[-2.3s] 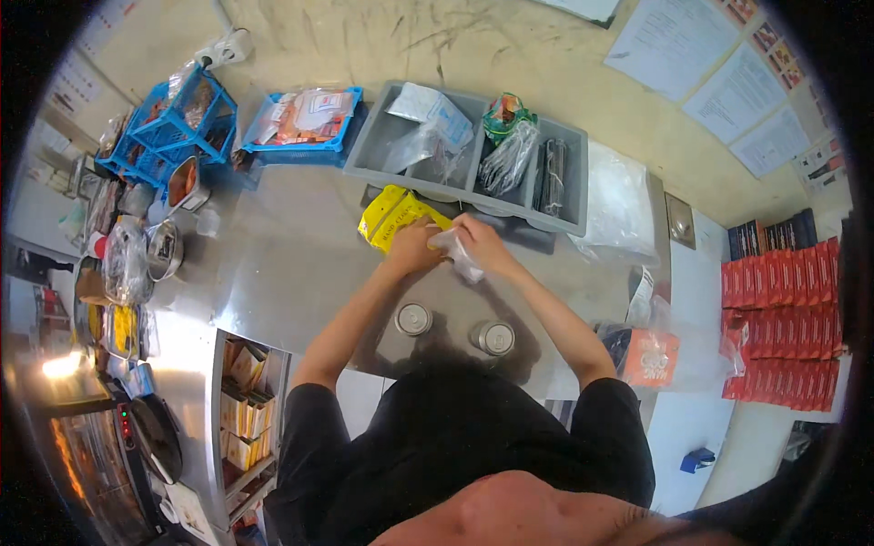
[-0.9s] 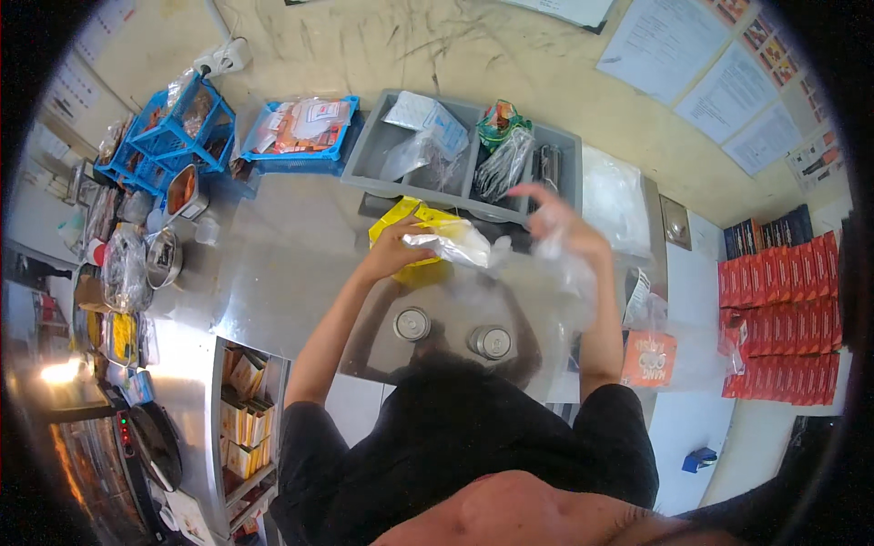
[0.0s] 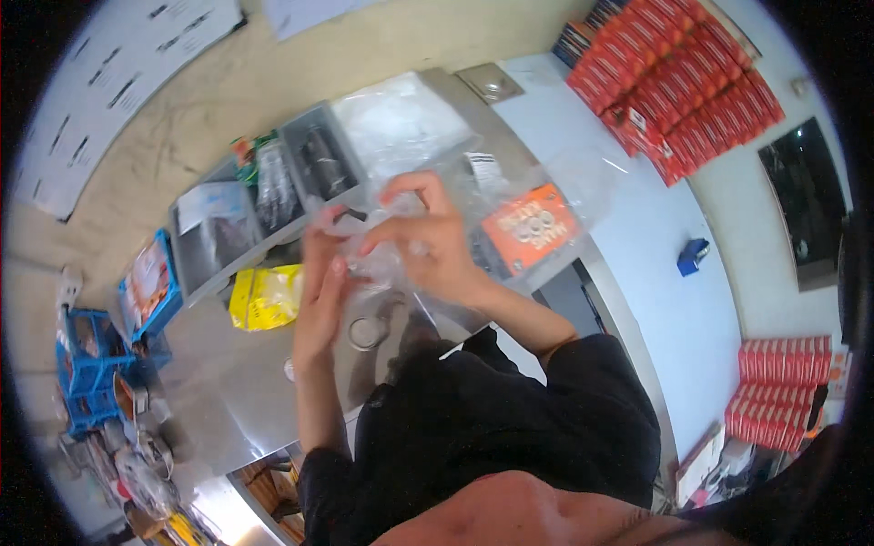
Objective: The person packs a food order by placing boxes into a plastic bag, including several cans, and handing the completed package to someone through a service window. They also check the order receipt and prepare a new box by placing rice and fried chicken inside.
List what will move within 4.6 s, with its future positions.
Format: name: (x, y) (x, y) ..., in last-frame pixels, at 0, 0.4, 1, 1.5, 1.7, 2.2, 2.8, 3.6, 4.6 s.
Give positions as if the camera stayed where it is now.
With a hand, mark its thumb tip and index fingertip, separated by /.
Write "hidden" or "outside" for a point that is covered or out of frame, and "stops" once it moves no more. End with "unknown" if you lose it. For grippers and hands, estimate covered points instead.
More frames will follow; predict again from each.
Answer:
large translucent plastic bag: (378, 259) (573, 183) (543, 263) (531, 248) (534, 254) (451, 259) (526, 257) (538, 252) (554, 199)
stack of orange and dark food boxes: (531, 229) (531, 229) (531, 229) (531, 229) (531, 229) (531, 229) (531, 229) (529, 224) (521, 256)
left hand: (344, 258)/(330, 216) (494, 239)/(502, 178) (536, 251)/(543, 238) (512, 233)/(499, 214) (515, 236)/(502, 214) (455, 281)/(446, 267) (527, 268)/(517, 248) (536, 263)/(526, 238) (576, 185)/(571, 166)
right hand: (394, 232)/(376, 227) (594, 199)/(604, 160) (531, 249)/(524, 248) (524, 251)/(513, 261) (492, 277)/(486, 282) (478, 276)/(471, 272) (595, 235)/(591, 227) (552, 241)/(551, 226) (518, 239)/(499, 241)

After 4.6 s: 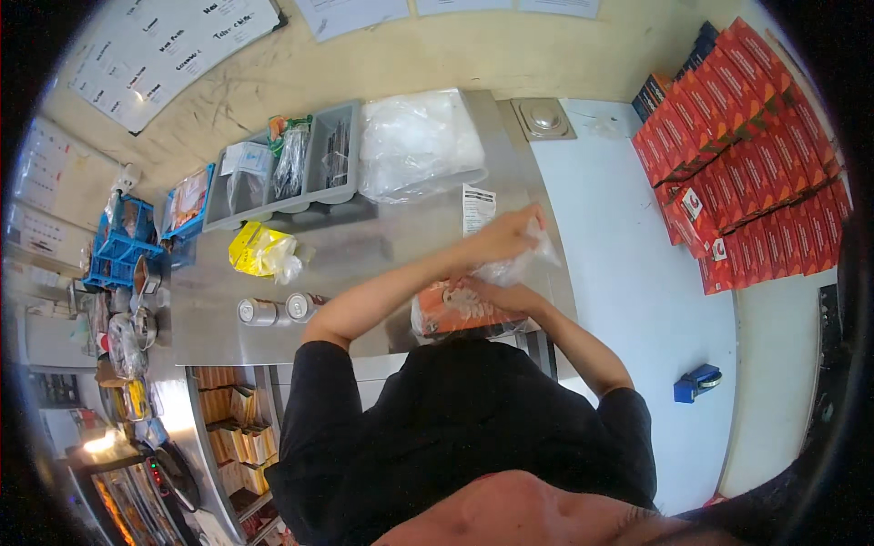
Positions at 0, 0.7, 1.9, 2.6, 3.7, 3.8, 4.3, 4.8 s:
large translucent plastic bag: (519, 259) (406, 244) (373, 277) (378, 269) (345, 260) (344, 259) (346, 260) (354, 260)
stack of orange and dark food boxes: (464, 304) (410, 264) (372, 264) stops
red-tagged zip tie: hidden hidden hidden (330, 178) (356, 269) (359, 267) (364, 265) (374, 265)
left hand: (542, 251)/(549, 228) (365, 250)/(369, 225) (408, 288)/(416, 270) (398, 281)/(381, 251) (359, 268)/(357, 260) (358, 263)/(357, 257) (359, 268)/(357, 255) (370, 265)/(365, 263)
right hand: (467, 286)/(455, 281) (404, 236)/(400, 250) (282, 180)/(285, 174) (331, 183)/(333, 180) (363, 278)/(359, 277) (366, 268)/(360, 264) (366, 254)/(378, 239) (377, 256)/(376, 256)

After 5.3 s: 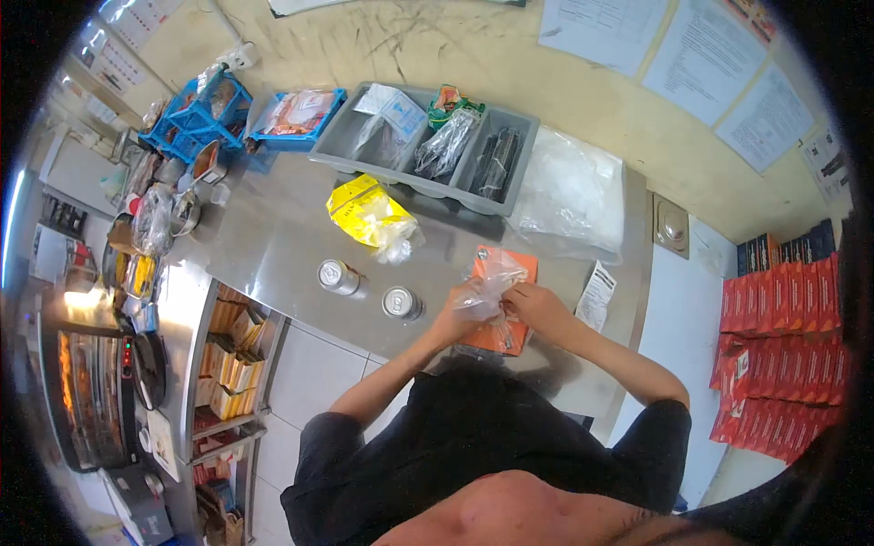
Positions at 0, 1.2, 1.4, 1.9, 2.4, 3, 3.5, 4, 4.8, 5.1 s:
small clear plastic bag: hidden (377, 127) (383, 136) hidden hidden hidden (357, 266) (379, 399) (462, 443) (447, 440)
left hand: (495, 305)/(489, 299) (379, 137)/(373, 124) (380, 141)/(374, 136) (387, 130)/(386, 126) (398, 125)/(394, 123) (314, 104)/(355, 101) (354, 264)/(370, 236) (364, 389)/(366, 380) (447, 438)/(446, 434) (439, 430)/(438, 430)
right hand: (508, 310)/(505, 299) (386, 137)/(383, 130) (391, 145)/(392, 139) (391, 128)/(377, 121) (402, 112)/(394, 110) (373, 148)/(367, 143) (322, 348)/(315, 326) (395, 395)/(404, 393) (483, 450)/(490, 456) (464, 435)/(466, 437)

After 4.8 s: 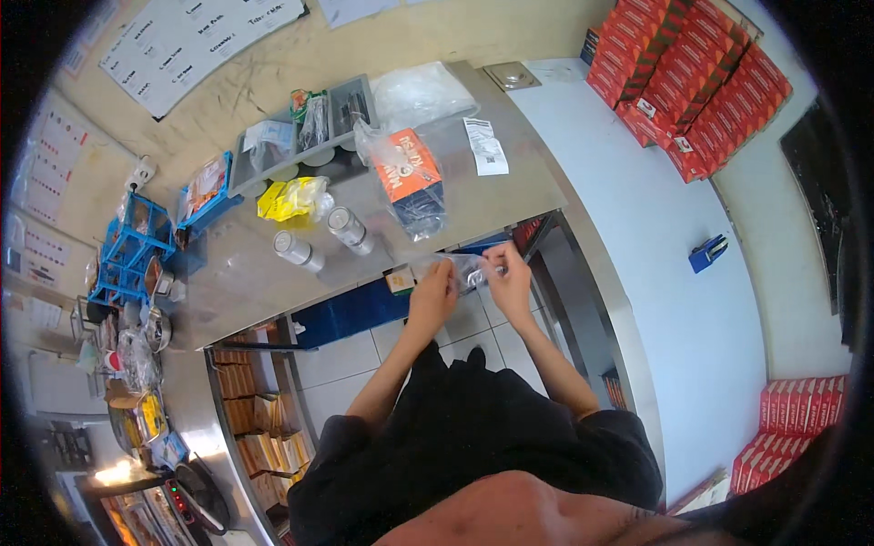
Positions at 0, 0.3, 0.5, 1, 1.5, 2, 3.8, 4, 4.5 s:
silver-topped drink can: (292, 247) (292, 247) (292, 247) (292, 247) (292, 247) (292, 247) (279, 245) (245, 252) (284, 268)
small clear plastic bag: (464, 270) (454, 282) (451, 279) (361, 309) (319, 292) (255, 271) (235, 306) (270, 293) (298, 277)
left hand: (452, 281)/(447, 274) (439, 277)/(436, 273) (430, 289)/(429, 286) (344, 292)/(337, 288) (301, 313)/(308, 312) (266, 271)/(269, 269) (216, 311)/(216, 311) (247, 287)/(249, 290) (280, 271)/(287, 271)
right hand: (484, 260)/(493, 259) (465, 272)/(466, 269) (452, 256)/(460, 251) (371, 301)/(375, 299) (310, 256)/(313, 257) (276, 282)/(271, 261) (298, 257)/(286, 234) (265, 254)/(267, 227) (317, 280)/(297, 263)

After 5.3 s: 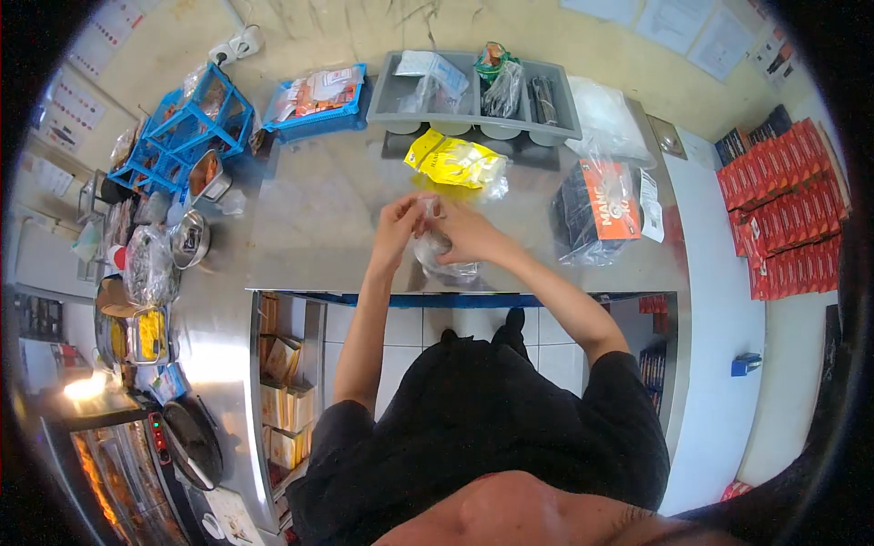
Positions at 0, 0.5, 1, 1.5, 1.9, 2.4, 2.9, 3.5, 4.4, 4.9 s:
silver-topped drink can: (434, 250) (434, 250) (434, 250) (434, 250) (434, 250) (454, 268) (463, 265) stops
silver-topped drink can: (464, 262) (466, 267) (481, 254) (481, 254) (481, 254) (489, 252) (501, 262) stops
small clear plastic bag: (445, 254) (443, 260) (462, 260) (464, 259) (463, 258) (469, 259) (471, 260) (479, 263) stops
left hand: (424, 206)/(434, 196) (425, 222)/(430, 205) (414, 239)/(413, 241) (418, 250)/(410, 250) (450, 227)/(456, 216) (436, 231)/(441, 212) (432, 253)/(441, 241) (478, 225)/(491, 232) (462, 268)/(475, 251) (448, 292)/(463, 281)
right hand: (444, 256)/(427, 224) (440, 260)/(444, 258) (508, 245)/(515, 236) (511, 229)/(518, 222) (473, 237)/(476, 227) (510, 221)/(513, 218) (514, 224)/(517, 218) (488, 236)/(484, 230) (478, 247)/(479, 233) (495, 229)/(501, 231)

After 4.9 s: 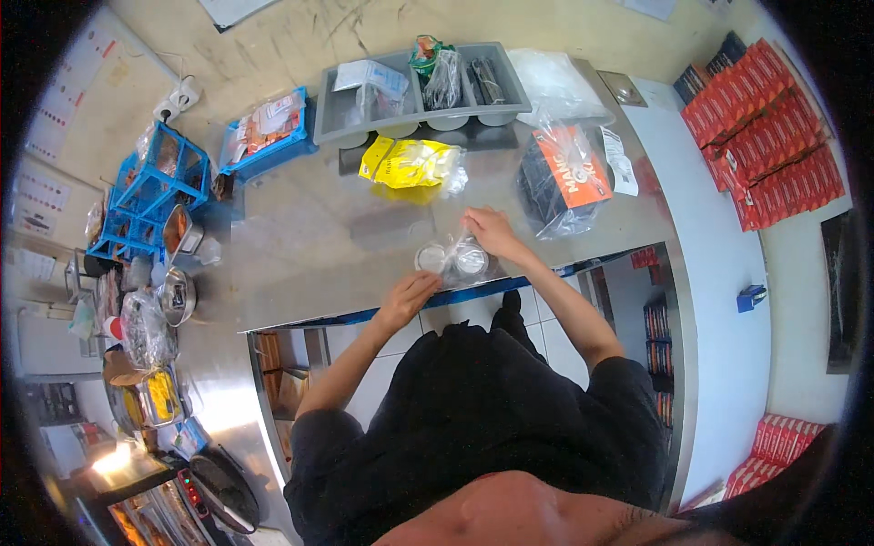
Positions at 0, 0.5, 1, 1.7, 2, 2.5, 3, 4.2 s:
large translucent plastic bag: (564, 172) (564, 172) (564, 172) (567, 161) (584, 157) (577, 177) (531, 173) (511, 192)
stack of orange and dark food boxes: (567, 172) (567, 172) (567, 172) (562, 183) (512, 228) stops
silver-topped drink can: (432, 259) (432, 259) (431, 268) (673, 140) (611, 111) (597, 118) (566, 118) (532, 119)
silver-topped drink can: (470, 261) (470, 261) (463, 266) (705, 142) (681, 120) (646, 93) (596, 103) (553, 102)
small clear plastic bag: (452, 258) (451, 266) (438, 269) (655, 164) (594, 134) (587, 149) (575, 153) (540, 156)
left hand: (429, 295)/(440, 281) (426, 253)/(427, 248) (428, 249)/(430, 242) (559, 122)/(557, 125) (600, 135)/(594, 124) (590, 188)/(585, 167) (590, 189)/(584, 171) (525, 154)/(532, 162)
right hand: (462, 222)/(470, 222) (451, 239)/(443, 233) (443, 266)/(443, 268) (657, 171)/(649, 135) (591, 154)/(581, 124) (611, 186)/(601, 187) (519, 103)/(515, 114) (503, 94)/(509, 96)

